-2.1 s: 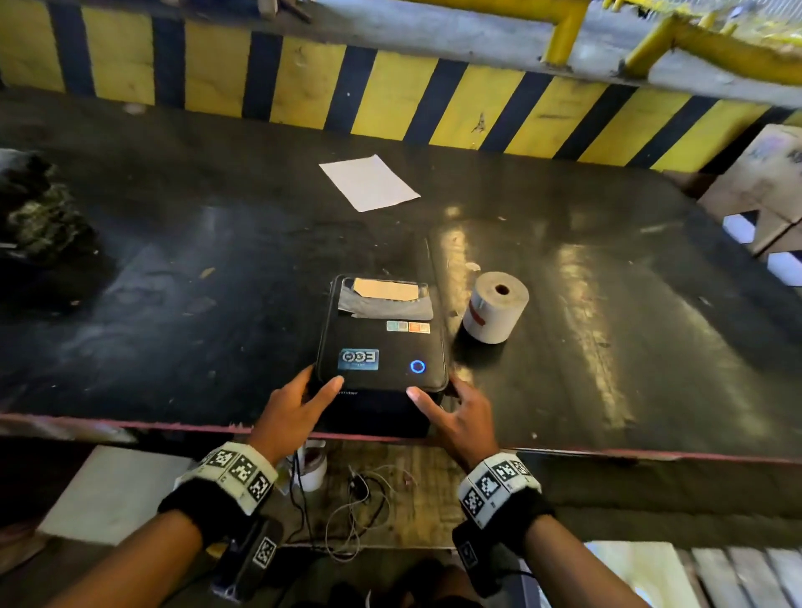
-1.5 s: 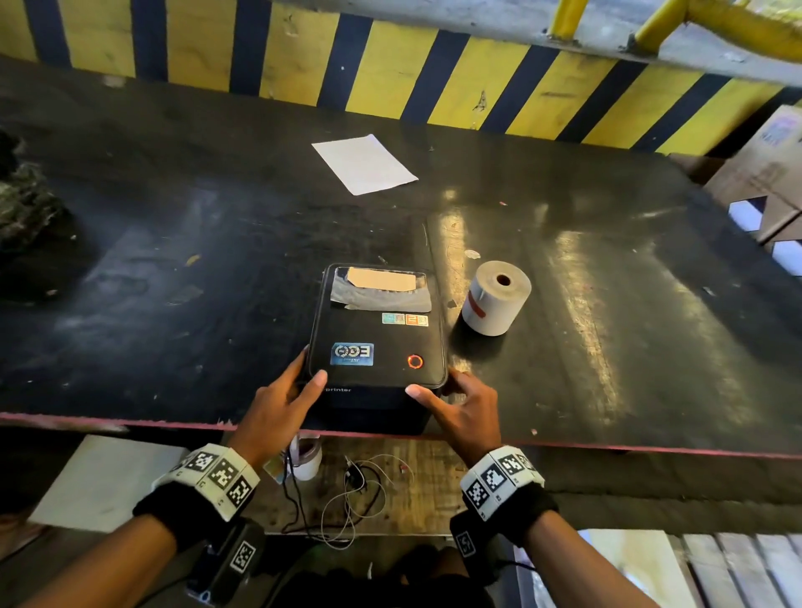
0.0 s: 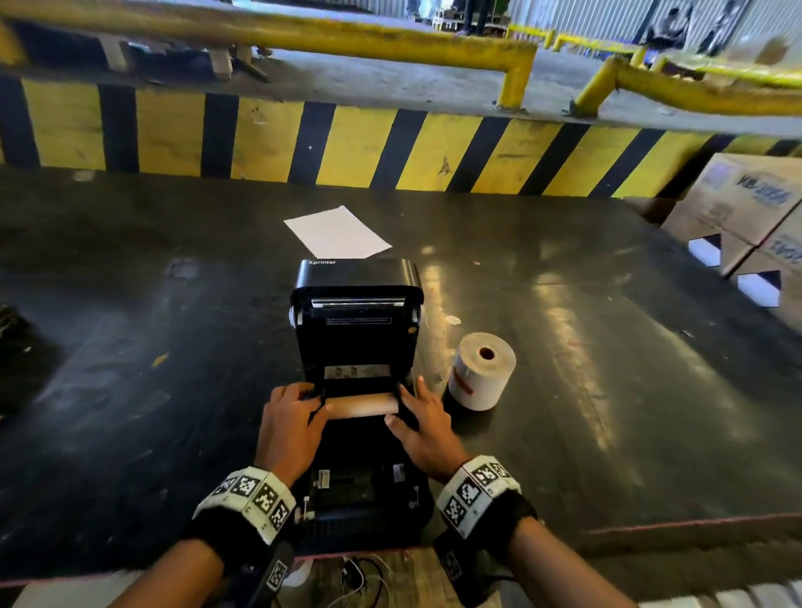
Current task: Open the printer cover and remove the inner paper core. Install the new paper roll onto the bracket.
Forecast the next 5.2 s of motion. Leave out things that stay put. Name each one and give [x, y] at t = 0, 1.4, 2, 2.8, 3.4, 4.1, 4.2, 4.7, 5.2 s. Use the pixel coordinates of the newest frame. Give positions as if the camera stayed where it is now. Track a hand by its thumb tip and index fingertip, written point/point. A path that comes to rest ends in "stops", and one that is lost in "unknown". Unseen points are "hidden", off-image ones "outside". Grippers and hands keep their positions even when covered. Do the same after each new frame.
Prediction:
brown cardboard core: [361, 405] [534, 446] [508, 443] [505, 452] stops
white paper roll: [481, 371] [481, 371] [481, 371] [479, 368] [512, 361] [540, 363] [545, 362] [532, 373] [531, 413]
black roll spindle bracket: [402, 404] [577, 424] [549, 443] [548, 451] stops
orange tape strip: [461, 381] [461, 381] [461, 381] [485, 361] [506, 344] [555, 353] [561, 355] [574, 374] hidden
left hand: [327, 409]/[321, 406] [532, 447]/[517, 428] [501, 460]/[492, 436] [478, 398]/[472, 374] [506, 343]/[483, 364] [548, 345]/[534, 349] [556, 347]/[544, 347] [544, 353]/[528, 361] [539, 392]/[526, 401]
right hand: [386, 416]/[396, 383] [557, 428]/[554, 433] [542, 444]/[537, 447] [486, 391]/[479, 357] [547, 359]/[535, 354] [586, 352]/[578, 324] [577, 349]/[567, 326] [580, 370]/[581, 372] [596, 472]/[591, 460]

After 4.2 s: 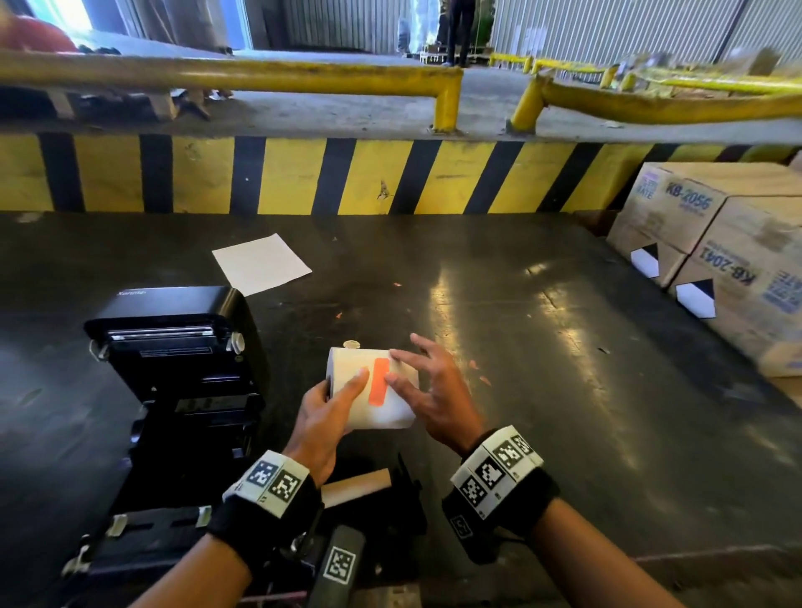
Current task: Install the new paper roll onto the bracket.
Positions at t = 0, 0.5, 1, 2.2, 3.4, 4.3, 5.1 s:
white paper roll: [372, 389] [367, 401] [368, 444] [303, 445] [336, 407] [358, 385] [419, 399]
black roll spindle bracket: [396, 495] [396, 495] [396, 495] [383, 479] [398, 395] hidden [376, 394]
orange tape strip: [378, 381] [370, 403] hidden [465, 508] stops
left hand: [364, 373]/[367, 373] [359, 379]/[360, 388] [359, 422]/[360, 432] [285, 427]/[275, 432] [321, 387]/[311, 389] [346, 361]/[323, 371] [335, 474]/[339, 451]
right hand: [389, 374]/[391, 350] [378, 398]/[377, 400] [460, 509]/[457, 495] [413, 462]/[423, 460] [405, 398]/[412, 389] [374, 363]/[387, 338] [441, 370]/[426, 378]

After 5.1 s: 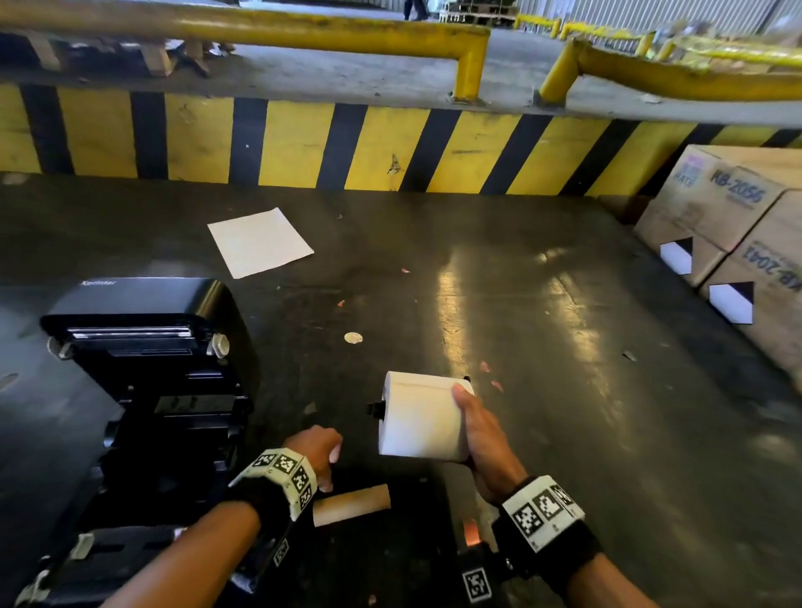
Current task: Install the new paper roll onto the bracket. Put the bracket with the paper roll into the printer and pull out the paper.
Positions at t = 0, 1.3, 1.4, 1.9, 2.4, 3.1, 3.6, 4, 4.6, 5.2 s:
white paper roll: [426, 416] [309, 417] [284, 426] [158, 451] [94, 447] [144, 458] [147, 461] stops
black roll spindle bracket: [377, 410] [254, 422] [226, 429] hidden hidden hidden hidden hidden hidden hidden
black spindle end disc: hidden [238, 417] [212, 434] [103, 455] hidden hidden hidden hidden hidden hidden
left hand: [329, 489]/[334, 462] [252, 444]/[261, 405] [234, 452]/[241, 406] [88, 436]/[127, 434] [77, 417]/[90, 446] [109, 444]/[122, 447] [117, 457]/[124, 462] [116, 469]/[115, 472] [109, 493]/[107, 478] [101, 499]/[88, 510]
right hand: [453, 385]/[435, 393] [336, 377]/[317, 391] [312, 383]/[293, 394] [182, 416]/[180, 417] [81, 424]/[145, 378] [161, 457]/[215, 407] [162, 463]/[210, 406] [161, 453]/[202, 417] [170, 480]/[197, 504] [169, 488]/[195, 510]

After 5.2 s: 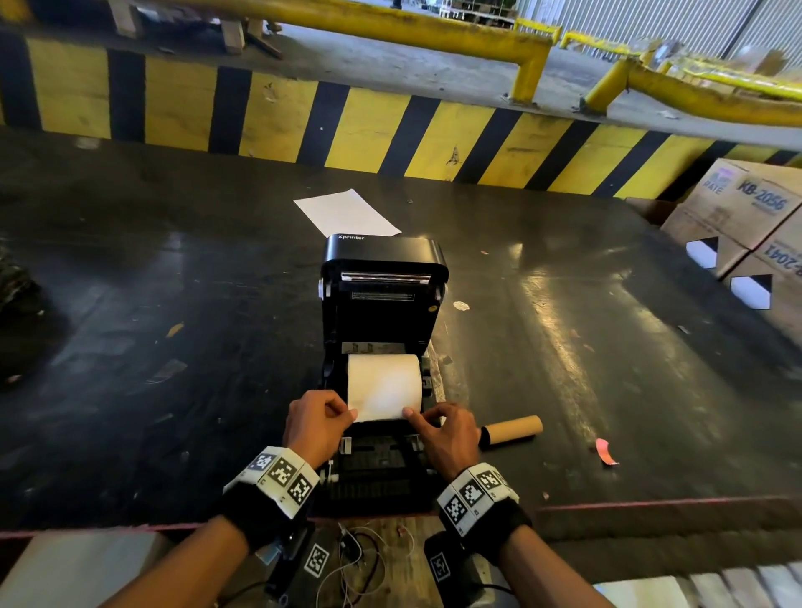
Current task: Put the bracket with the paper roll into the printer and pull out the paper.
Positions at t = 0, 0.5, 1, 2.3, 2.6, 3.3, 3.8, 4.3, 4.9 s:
left hand: [357, 410]/[351, 417] [358, 422]/[353, 430] [359, 426]/[354, 437] [354, 429]/[346, 442] [356, 420]/[350, 432] [354, 427]/[351, 434] [351, 425]/[347, 434] [349, 426]/[350, 432] [372, 487]/[371, 472]
right hand: [408, 403]/[419, 422] [408, 421]/[414, 431] [408, 429]/[412, 431] [404, 424]/[411, 439] [407, 428]/[410, 435] [409, 422]/[411, 427] [411, 424]/[413, 429] [410, 428]/[414, 429] [404, 482]/[396, 481]

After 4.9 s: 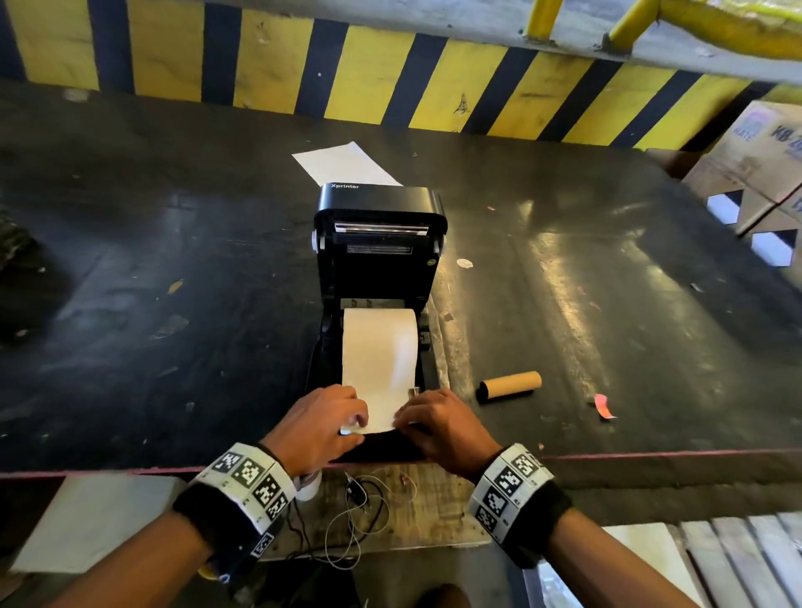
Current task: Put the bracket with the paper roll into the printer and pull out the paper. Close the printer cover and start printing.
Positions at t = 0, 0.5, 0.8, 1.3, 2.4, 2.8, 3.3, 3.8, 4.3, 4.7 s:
black label printer cover: [380, 242] [380, 242] [380, 242] [380, 242] [380, 237] [382, 286] [381, 356] stops
left hand: [369, 435]/[368, 422] [359, 460]/[372, 447] [356, 498]/[369, 486] [348, 510]/[365, 491] [337, 198]/[335, 198] [334, 288]/[324, 246] [330, 432]/[321, 390] [321, 476]/[317, 398] [328, 468]/[321, 405] [327, 464]/[320, 406]
right hand: [400, 431]/[393, 430] [409, 448]/[403, 461] [417, 483]/[401, 482] [407, 502]/[400, 487] [425, 210]/[428, 201] [436, 291]/[442, 251] [431, 421]/[433, 372] [426, 462]/[441, 383] [429, 466]/[436, 391] [427, 463]/[434, 390]

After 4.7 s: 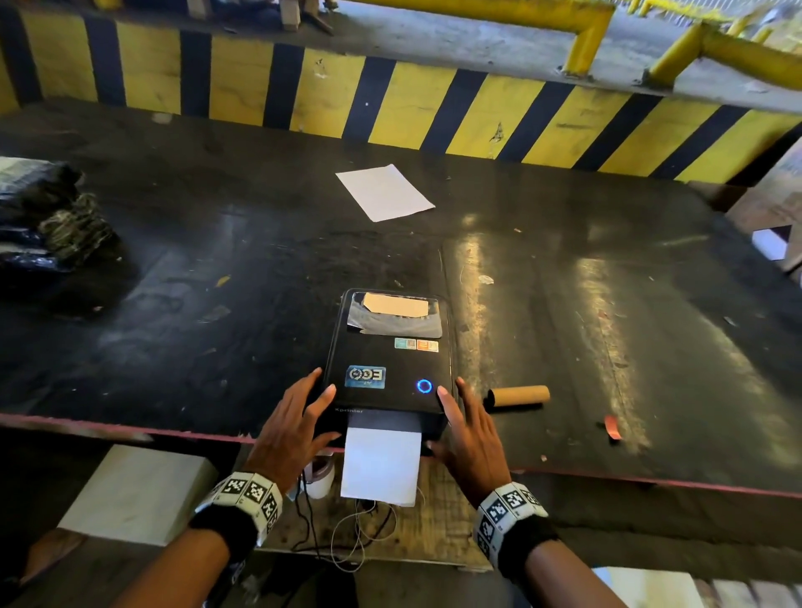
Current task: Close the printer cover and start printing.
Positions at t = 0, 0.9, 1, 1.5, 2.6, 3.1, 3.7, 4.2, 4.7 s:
right hand: [427, 457]/[439, 388] [430, 440]/[443, 382] stops

